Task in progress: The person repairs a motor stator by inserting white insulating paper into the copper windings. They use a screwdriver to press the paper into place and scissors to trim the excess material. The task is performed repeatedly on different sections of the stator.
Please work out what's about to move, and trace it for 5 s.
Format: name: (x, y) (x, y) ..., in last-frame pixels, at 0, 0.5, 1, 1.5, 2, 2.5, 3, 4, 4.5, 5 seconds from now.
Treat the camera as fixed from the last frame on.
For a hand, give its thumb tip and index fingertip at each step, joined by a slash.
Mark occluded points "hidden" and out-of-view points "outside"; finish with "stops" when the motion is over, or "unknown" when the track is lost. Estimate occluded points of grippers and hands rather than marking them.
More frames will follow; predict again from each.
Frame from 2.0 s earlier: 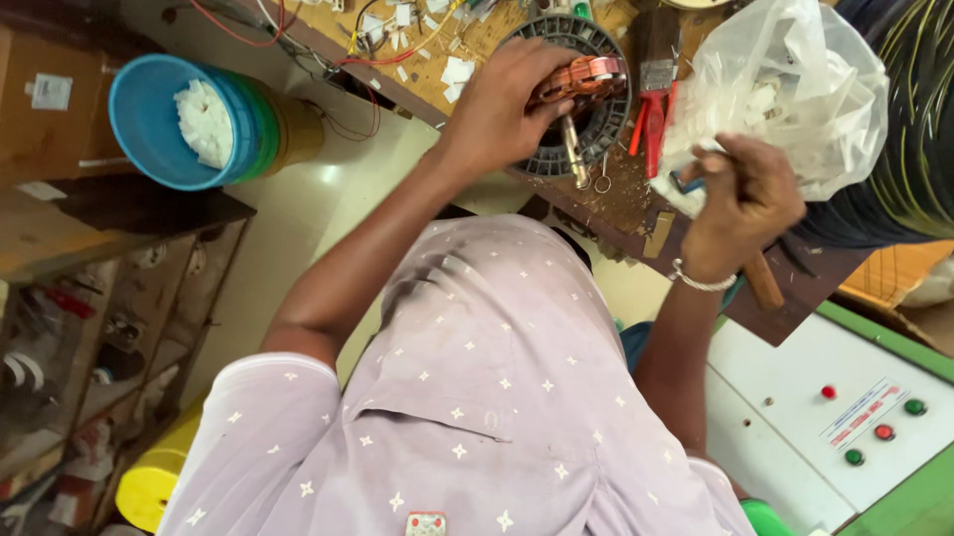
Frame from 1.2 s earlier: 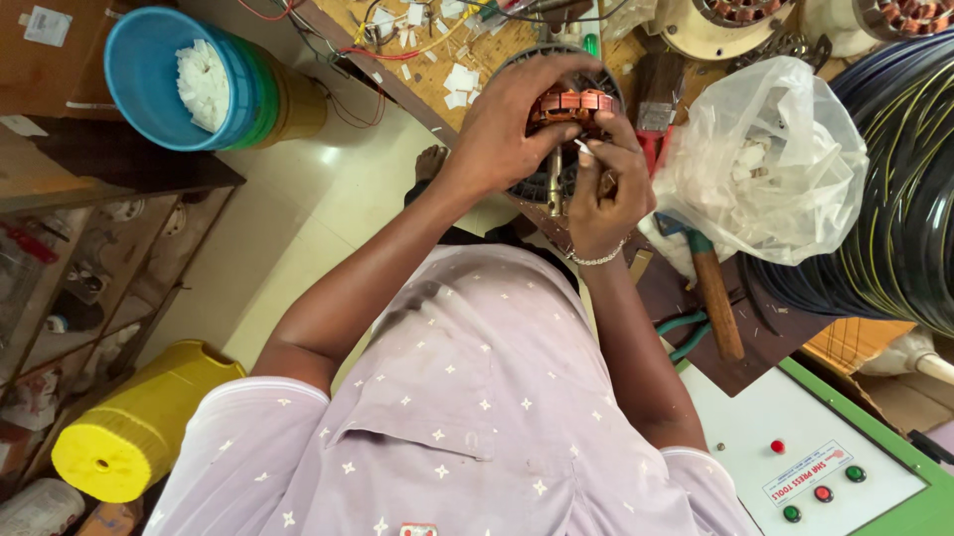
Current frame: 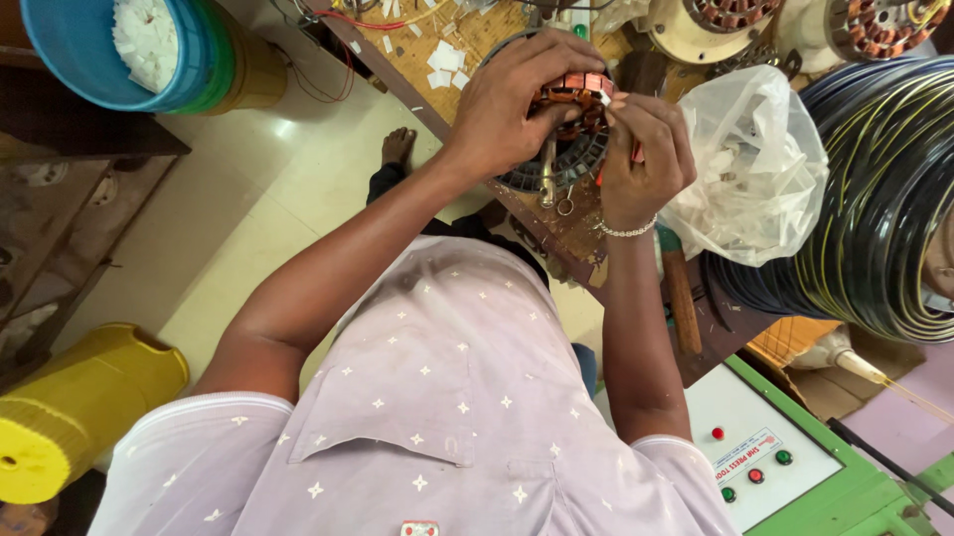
copper-wound motor stator: (571, 94) (570, 91) (565, 96) (577, 95) (564, 103) (561, 148) (556, 122) (566, 125) (573, 128) (560, 119)
folded white insulating paper: (605, 98) (591, 104) (594, 108) (588, 106) (583, 110) (577, 164) (566, 162) (559, 163) (569, 164) (563, 156)
left hand: (575, 112)/(592, 69) (571, 110)/(589, 69) (575, 110)/(598, 57) (573, 118)/(590, 82) (576, 124)/(589, 90) (560, 188)/(583, 115) (561, 168)/(556, 119) (585, 168)/(584, 131) (564, 183)/(564, 116) (565, 157)/(560, 111)
right hand: (617, 104)/(621, 107) (603, 105)/(606, 106) (603, 110)/(610, 105) (597, 115)/(602, 113) (592, 122)/(595, 118) (566, 163)/(599, 116) (561, 163)/(584, 120) (583, 156)/(593, 122) (571, 165)/(598, 124) (558, 156)/(581, 123)

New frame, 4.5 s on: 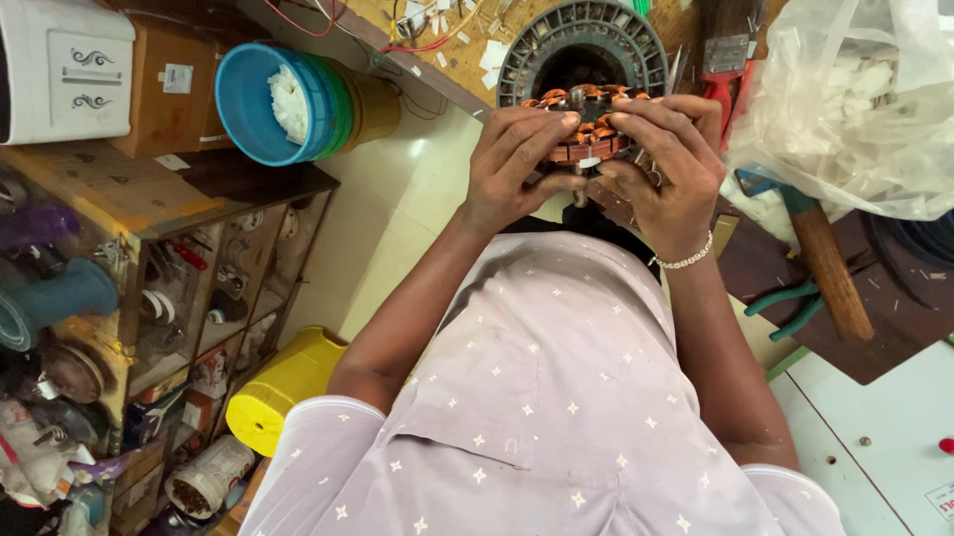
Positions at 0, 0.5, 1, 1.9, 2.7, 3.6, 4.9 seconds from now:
copper-wound motor stator: (587, 124) (556, 116) (538, 109) (540, 105) (544, 111) (528, 110) (646, 141)
left hand: (590, 182)/(574, 114) (580, 157)/(567, 109) (580, 154)/(567, 107) (588, 152)/(572, 105) (591, 158)/(579, 108) (562, 170)/(530, 105) (566, 164)/(575, 146)
right hand: (590, 163)/(617, 113) (575, 155)/(596, 115) (574, 145)/(595, 114) (582, 151)/(599, 99) (578, 150)/(605, 106) (668, 156)/(671, 137) (689, 185)/(688, 184)

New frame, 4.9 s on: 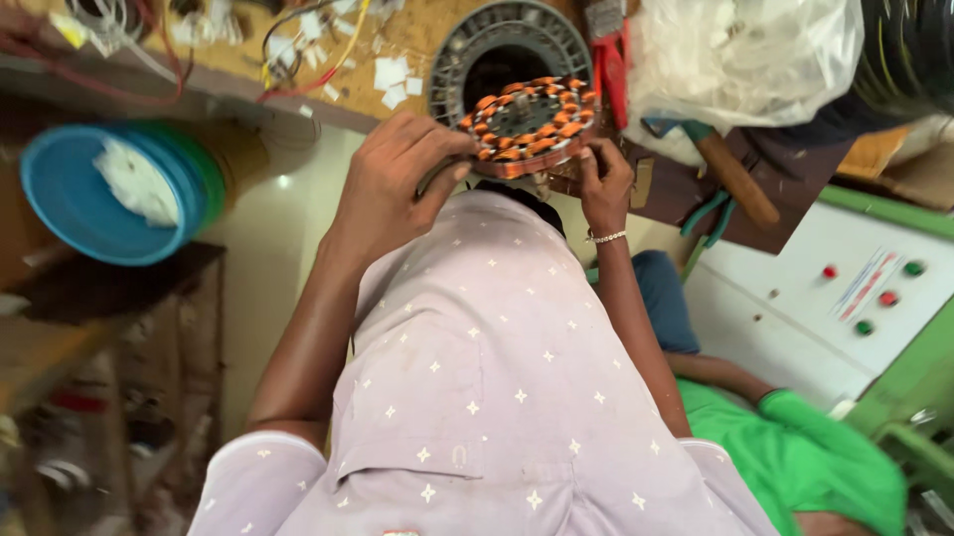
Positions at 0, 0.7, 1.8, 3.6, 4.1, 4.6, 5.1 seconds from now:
green-handled screwdriver: hidden (515, 4) (515, 4) (515, 4) (632, 42) (695, 122) (659, 117)
left hand: (462, 169)/(464, 150) (389, 132)/(390, 125) (382, 218)/(369, 217) (393, 182)/(379, 174) (431, 159)/(434, 136) (545, 166)/(563, 93) (541, 160)/(555, 93)
right hand: (586, 150)/(584, 149) (650, 190)/(645, 188) (523, 255)/(522, 252) outside (605, 52)/(610, 48) (670, 117)/(708, 98) (615, 117)/(645, 98)

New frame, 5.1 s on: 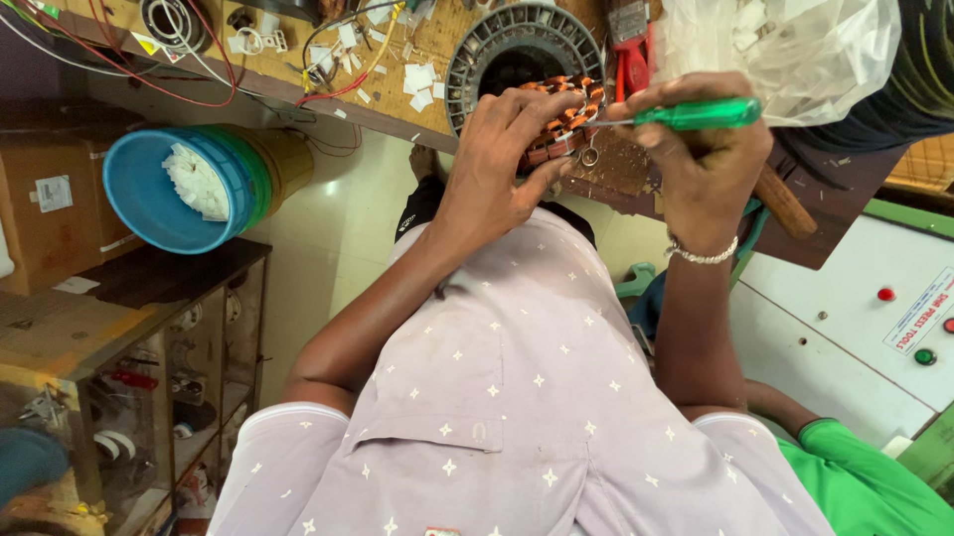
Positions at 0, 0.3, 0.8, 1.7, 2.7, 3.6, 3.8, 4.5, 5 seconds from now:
copper-wound motor stator: (552, 118) (548, 114) (548, 115) (549, 116) (558, 119) (553, 88) (549, 86) (532, 109) (534, 101)
green-handled screwdriver: (678, 116) (663, 126) (644, 131) (672, 153) (717, 162) (679, 107) (686, 97) (769, 119) (724, 103)
left hand: (564, 167)/(573, 99) (561, 164)/(575, 99) (561, 161)/(575, 99) (576, 149)/(570, 105) (558, 158)/(550, 109) (550, 117)/(545, 76) (553, 123)/(556, 72) (519, 175)/(490, 81) (535, 121)/(570, 65)
right hand: (637, 119)/(669, 97) (625, 124)/(649, 102) (611, 123)/(631, 95) (640, 154)/(646, 138) (721, 159)/(711, 141) (670, 99)/(674, 75) (676, 86)/(680, 65) (788, 109)/(777, 83) (761, 94)/(750, 60)

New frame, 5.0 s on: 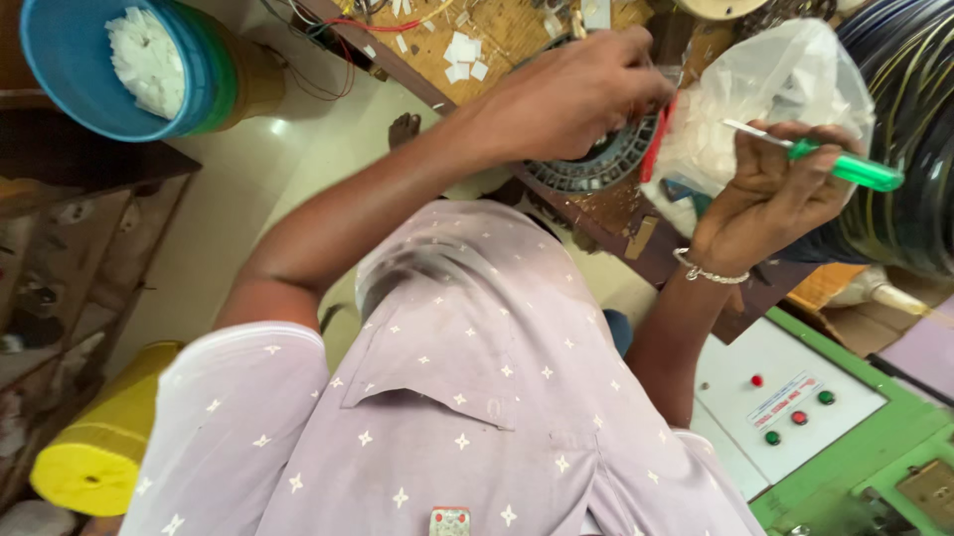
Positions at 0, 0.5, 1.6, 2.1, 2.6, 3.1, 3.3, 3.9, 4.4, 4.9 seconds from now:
copper-wound motor stator: (619, 101) (613, 105) (606, 102) (614, 100) (631, 103) (626, 99) (627, 104) (625, 104) (613, 115) (614, 130)
green-handled screwdriver: (817, 155) (737, 130) (710, 152) (723, 133) (742, 123) (695, 150) (797, 113) (616, 39) stops
left hand: (618, 118)/(686, 77) (606, 137)/(616, 82) (612, 125)/(633, 76) (614, 121)/(632, 71) (625, 124)/(659, 70) (624, 126)/(655, 78) (628, 126)/(654, 74) (624, 114)/(645, 70) (618, 126)/(618, 79) (408, 128)/(396, 99)
right hand: (830, 162)/(824, 133) (736, 128)/(734, 107) (698, 128)/(702, 118) (731, 129)/(720, 116) (751, 116)/(740, 97) (675, 120)/(682, 114) (762, 107)/(751, 101) (656, 140)/(655, 95) (622, 128)/(622, 65) (680, 204)/(675, 193)

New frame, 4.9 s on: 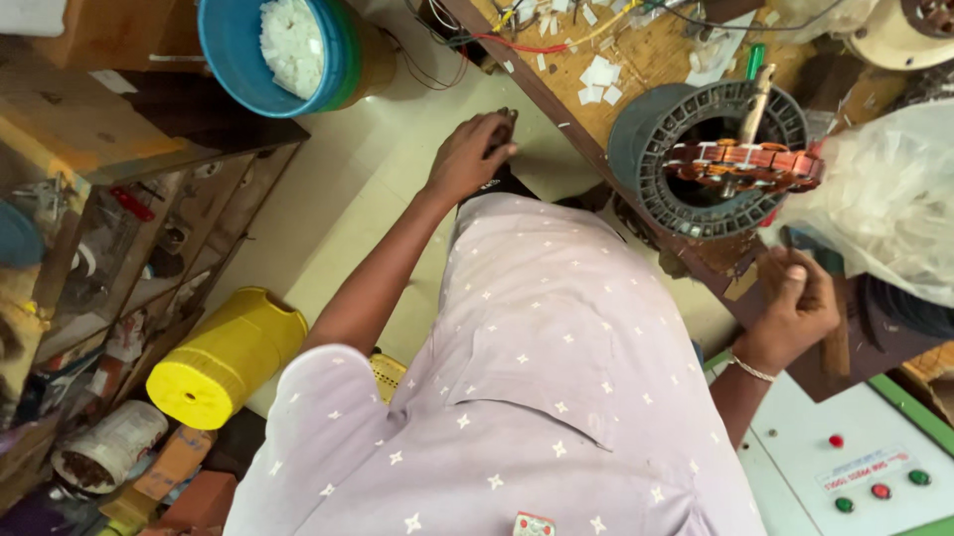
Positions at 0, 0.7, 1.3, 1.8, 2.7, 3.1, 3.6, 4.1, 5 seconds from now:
steel scissors: hidden hidden (681, 238) (729, 329) hidden hidden (522, 249) (800, 275) (736, 170)
small white insulating paper square: hidden (556, 119) (580, 80) (714, 107) (641, 90) (640, 84) (619, 118) (782, 88) (776, 88)
left hand: (514, 151)/(507, 121) (538, 128)/(552, 119) (576, 85)/(577, 73) (701, 106)/(718, 81) (632, 69)/(650, 54) (630, 73)/(639, 72) (605, 117)/(613, 117) (768, 77)/(782, 68) (768, 79)/(765, 81)
right hand: (797, 264)/(792, 252) (744, 285)/(740, 278) (660, 262)/(703, 244) (663, 361)/(678, 303) (675, 88)/(681, 74) (639, 111)/(633, 118) (584, 229)/(588, 230) (775, 369)/(784, 309) (674, 286)/(666, 214)

